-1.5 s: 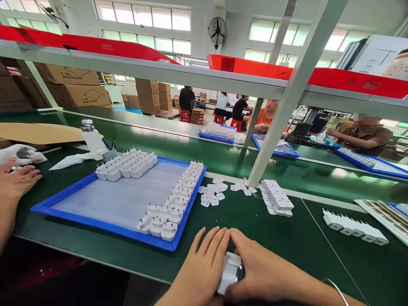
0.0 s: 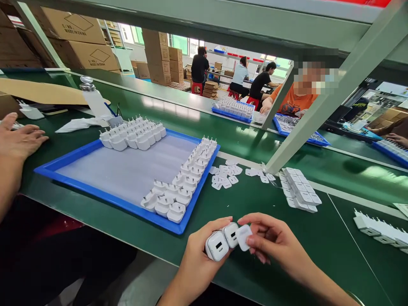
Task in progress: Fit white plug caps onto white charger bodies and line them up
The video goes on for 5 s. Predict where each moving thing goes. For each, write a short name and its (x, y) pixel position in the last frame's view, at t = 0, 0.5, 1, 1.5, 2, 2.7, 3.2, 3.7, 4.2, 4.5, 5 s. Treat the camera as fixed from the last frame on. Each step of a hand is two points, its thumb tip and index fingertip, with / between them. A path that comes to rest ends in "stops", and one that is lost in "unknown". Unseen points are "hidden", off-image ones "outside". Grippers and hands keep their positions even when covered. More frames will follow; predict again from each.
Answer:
pair of white chargers: (223, 241) (227, 246) (227, 247) (227, 247) (229, 250) (230, 252) (227, 248) (226, 247) (225, 247) (224, 244) (223, 238)
white plug cap: (244, 237) (238, 240) (238, 241) (238, 241) (240, 244) (241, 244) (237, 242) (236, 243) (235, 245) (233, 241) (232, 235)
white plug cap: hidden hidden hidden hidden hidden hidden hidden hidden (233, 180) (235, 180) (253, 193)
left hand: (232, 245)/(233, 224) (232, 248)/(235, 229) (230, 248)/(235, 230) (231, 249)/(235, 231) (226, 252)/(237, 232) (227, 252)/(240, 234) (235, 252)/(236, 232) (236, 252)/(237, 232) (236, 257)/(235, 236) (234, 254)/(234, 235) (234, 247)/(232, 227)
right hand: (244, 238)/(238, 226) (237, 247)/(241, 236) (239, 242)/(248, 229) (238, 244)/(248, 231) (238, 244)/(247, 232) (240, 246)/(252, 228) (237, 248)/(244, 229) (234, 263)/(240, 239) (233, 189)/(232, 180) (235, 184)/(235, 178) (248, 198)/(250, 199)

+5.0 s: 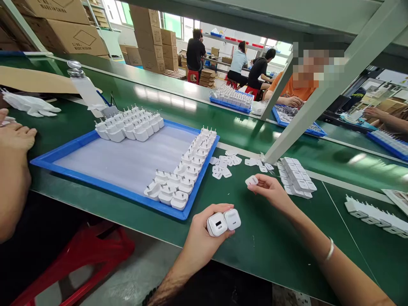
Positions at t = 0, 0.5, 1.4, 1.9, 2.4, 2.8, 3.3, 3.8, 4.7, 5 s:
pair of white chargers: (224, 223) (224, 229) (224, 233) (228, 236) (230, 236) (229, 235) (229, 231) (233, 236) (166, 162) (169, 163)
white plug cap: (233, 219) hidden hidden hidden hidden hidden (239, 227) (242, 232) hidden hidden
white plug cap: (252, 181) (234, 221) (227, 232) (230, 236) (230, 237) (228, 236) (222, 232) (227, 238) hidden hidden
left hand: (235, 230)/(233, 212) (233, 228)/(238, 214) (233, 230)/(237, 217) (235, 232)/(242, 221) (234, 233)/(242, 219) (233, 232)/(242, 218) (240, 235)/(240, 218) (234, 237)/(243, 227) (166, 167)/(164, 161) (179, 168)/(172, 167)
right hand: (248, 185)/(249, 186) (235, 222)/(225, 215) (229, 232)/(228, 227) (228, 238)/(241, 226) (231, 238)/(243, 226) (228, 237)/(242, 227) (228, 240)/(228, 199) (220, 234)/(222, 224) (251, 186)/(236, 193) (248, 191)/(237, 195)

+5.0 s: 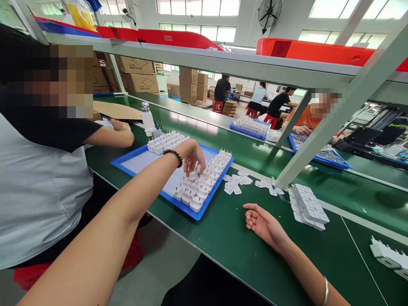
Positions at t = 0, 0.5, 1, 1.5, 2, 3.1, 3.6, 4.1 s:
white charger body: (379, 250) (379, 250) (379, 248) (379, 245) outside (294, 214) (258, 225) (233, 230)
white charger body: (391, 257) (391, 257) (390, 256) (389, 256) (388, 256) (371, 253) (281, 222) (248, 219)
left hand: (201, 177)/(196, 176) (209, 162)/(200, 170) (201, 164)/(198, 150) (233, 193)/(245, 183) (268, 248)/(282, 240) (316, 223)/(304, 214) (277, 242)/(277, 208) (250, 227)/(249, 211)
right hand: (255, 205)/(245, 208) (250, 203)/(243, 207) (354, 213)/(368, 210) (373, 240)/(391, 247) (394, 241)/(391, 246) (361, 269)/(353, 241) (292, 221)/(275, 212) (248, 215)/(245, 215)

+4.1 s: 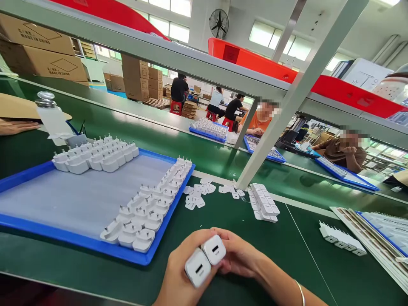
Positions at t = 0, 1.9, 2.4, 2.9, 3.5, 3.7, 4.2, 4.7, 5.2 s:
white charger body: (198, 267) (186, 260) (188, 260) (187, 259) (187, 258) (187, 258) (187, 257) (190, 263) (198, 270)
white charger body: (214, 249) (210, 247) (211, 248) (206, 249) (209, 247) (209, 247) (208, 248) (206, 248) (212, 252)
white plug cap: hidden hidden hidden hidden (230, 235) (229, 235) (232, 238) (233, 243) (216, 253)
left hand: (218, 260)/(215, 238) (210, 259)/(207, 240) (208, 263)/(206, 242) (208, 262)/(206, 241) (208, 259)/(206, 239) (208, 260)/(207, 240) (208, 260)/(206, 240) (209, 258)/(207, 239) (208, 259)/(214, 243)

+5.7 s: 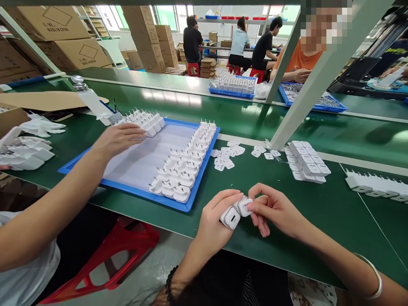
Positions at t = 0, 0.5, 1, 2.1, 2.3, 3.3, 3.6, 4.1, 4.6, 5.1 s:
white plug cap: hidden hidden hidden hidden hidden (259, 184) (249, 198) (234, 220) stops
left hand: (237, 211)/(244, 199) (238, 211)/(245, 199) (239, 212)/(248, 202) (250, 223)/(247, 204) (245, 221)/(242, 201) (243, 216)/(241, 198) (243, 214)/(241, 198) stops
right hand: (246, 204)/(250, 204) (244, 207)/(250, 202) (245, 208)/(256, 197) (235, 192)/(234, 193) (226, 160)/(226, 155) (256, 180)/(254, 173) (248, 196)/(251, 199) (234, 221)/(242, 223) stops

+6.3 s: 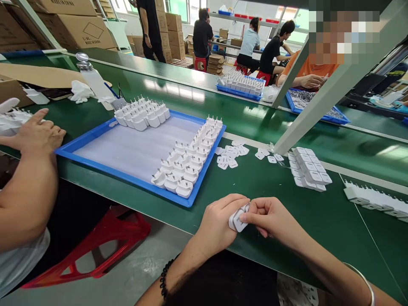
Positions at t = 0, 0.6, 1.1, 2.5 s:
white charger body: (246, 209) (244, 210) (253, 219) (252, 224)
white plug cap: (247, 209) (245, 210) (253, 219) (252, 223)
left hand: (243, 214)/(252, 207) (247, 216)/(250, 205) (243, 228)/(257, 223) (257, 242)/(258, 222)
right hand: (237, 218)/(257, 224) (235, 216)/(254, 221) (229, 236)/(228, 209) (242, 248)/(230, 204)

